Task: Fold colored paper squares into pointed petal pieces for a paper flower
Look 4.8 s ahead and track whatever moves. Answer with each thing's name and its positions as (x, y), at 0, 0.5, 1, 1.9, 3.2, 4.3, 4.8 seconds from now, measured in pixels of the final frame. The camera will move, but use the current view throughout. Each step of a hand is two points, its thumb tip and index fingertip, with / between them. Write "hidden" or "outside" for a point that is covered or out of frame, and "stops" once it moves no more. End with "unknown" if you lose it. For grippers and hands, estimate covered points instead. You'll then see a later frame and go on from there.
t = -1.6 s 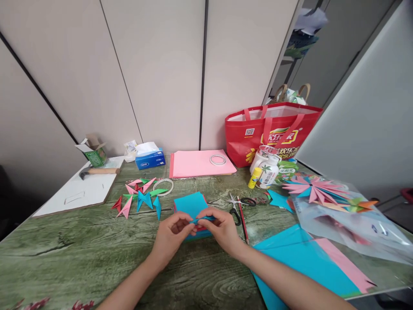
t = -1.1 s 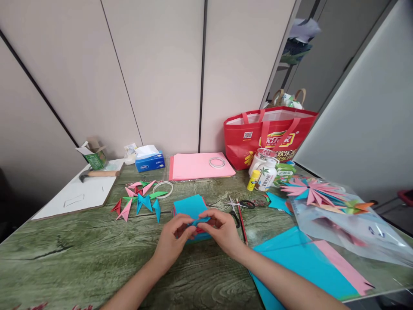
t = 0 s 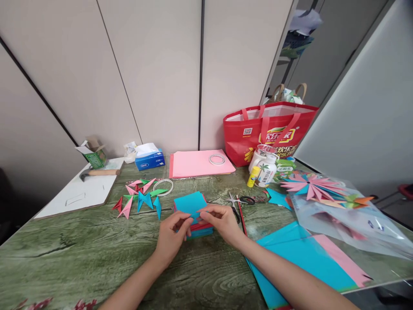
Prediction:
folded blue paper petal: (195, 216) (199, 219) (200, 217) (181, 204) (179, 204) (181, 205) (181, 208)
black-handled scissors: (234, 209) (234, 209) (234, 209) (234, 209) (210, 187) (197, 198) (192, 194)
left hand: (193, 220)/(194, 221) (196, 223)/(196, 225) (198, 223)/(196, 227) (181, 208)/(181, 206) (181, 208)/(183, 197) (185, 214)/(185, 204) (186, 218)/(185, 208)
right hand: (201, 216)/(199, 215) (196, 221)/(197, 220) (198, 222)/(197, 218) (223, 197)/(221, 195) (223, 183)/(212, 186) (186, 206)/(190, 194) (183, 208)/(184, 193)

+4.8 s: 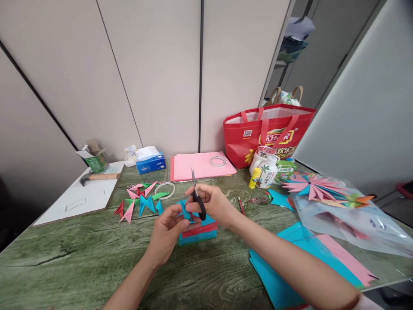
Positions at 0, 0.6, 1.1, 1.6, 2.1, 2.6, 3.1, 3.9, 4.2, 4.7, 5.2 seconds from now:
folded blue paper petal: (185, 210) (174, 208) (170, 218) (173, 218) (174, 217) (177, 215) (177, 215) (181, 214) stops
black-handled scissors: (197, 196) (199, 221) (195, 221) (195, 221) (196, 220) (198, 221) (199, 221) (201, 223) (201, 223) (201, 221) (221, 203)
left hand: (191, 221)/(190, 211) (183, 214)/(179, 209) (179, 216)/(175, 214) (181, 218)/(181, 214) (183, 219)/(183, 215) (186, 219)/(187, 216) (186, 220)/(187, 217) (189, 221)/(190, 216) (190, 222)/(191, 217) (192, 223)/(193, 222) (193, 221)/(188, 219)
right hand: (188, 210)/(188, 195) (202, 226)/(195, 212) (204, 224)/(196, 212) (204, 221)/(195, 211) (207, 218)/(197, 214) (208, 223)/(197, 215) (207, 221)/(200, 218) (199, 235)/(199, 218) (198, 230)/(200, 218) (201, 225)/(205, 220) (209, 208)/(211, 198)

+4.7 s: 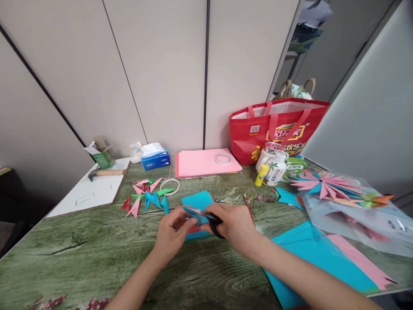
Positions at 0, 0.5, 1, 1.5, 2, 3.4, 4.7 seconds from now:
folded blue paper petal: (190, 213) (188, 211) (185, 200) (173, 192) (162, 185) stops
black-handled scissors: (206, 218) (226, 200) (247, 191) (247, 197) stops
blue paper square: (197, 202) (197, 202) (197, 202) (197, 202) (200, 210) stops
left hand: (197, 220)/(198, 218) (197, 217)/(193, 215) (185, 207)/(179, 203) (169, 195)/(166, 188) (192, 210)/(194, 214) unknown
right hand: (206, 221)/(210, 216) (214, 204)/(216, 194) (249, 198)/(251, 192) (207, 225)/(200, 207) (208, 219)/(202, 220) (211, 221)/(208, 215) (207, 219)/(207, 207)

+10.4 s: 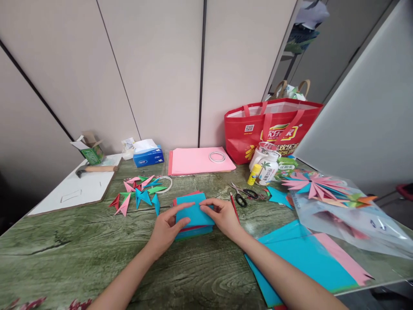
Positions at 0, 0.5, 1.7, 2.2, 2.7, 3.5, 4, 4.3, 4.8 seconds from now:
blue paper square: (194, 214) (194, 211) (195, 213) (191, 212) (187, 209) (190, 212) (200, 200) (195, 205) (195, 206)
left hand: (191, 219)/(192, 204) (189, 218)/(191, 210) (191, 221)/(191, 209) (190, 221)/(188, 205) (185, 216)/(182, 201) (188, 222)/(189, 204) (174, 203)/(172, 191) (186, 212)/(179, 196) (186, 208)/(186, 203)
right hand: (202, 207)/(200, 207) (198, 218)/(202, 198) (195, 224)/(200, 205) (200, 220)/(201, 203) (212, 200)/(214, 193) (197, 222)/(194, 214) (206, 209)/(204, 201) (202, 215)/(200, 206) (206, 207)/(201, 198)

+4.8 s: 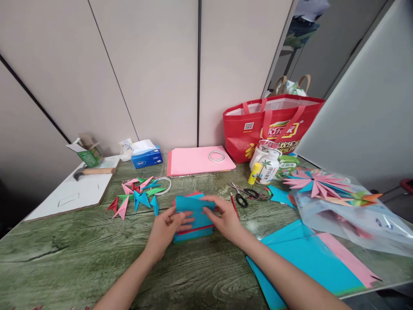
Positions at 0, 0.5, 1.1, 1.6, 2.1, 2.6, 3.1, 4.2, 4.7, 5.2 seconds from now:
blue paper square: (194, 208) (193, 214) (193, 211) (193, 218) (188, 211) (193, 211) (190, 211) (193, 216) stops
left hand: (184, 211)/(185, 205) (188, 217)/(173, 191) (188, 218)/(187, 202) (192, 224)/(193, 212) (182, 214)/(182, 205) (182, 210)/(185, 196) (185, 215)/(189, 210) (189, 218)/(190, 212) stops
right hand: (205, 209)/(200, 199) (195, 233)/(190, 204) (204, 206)/(197, 202) (195, 220)/(197, 215) (206, 211)/(203, 195) (199, 214)/(200, 214) (198, 219)/(197, 215) (197, 217)/(196, 209) stops

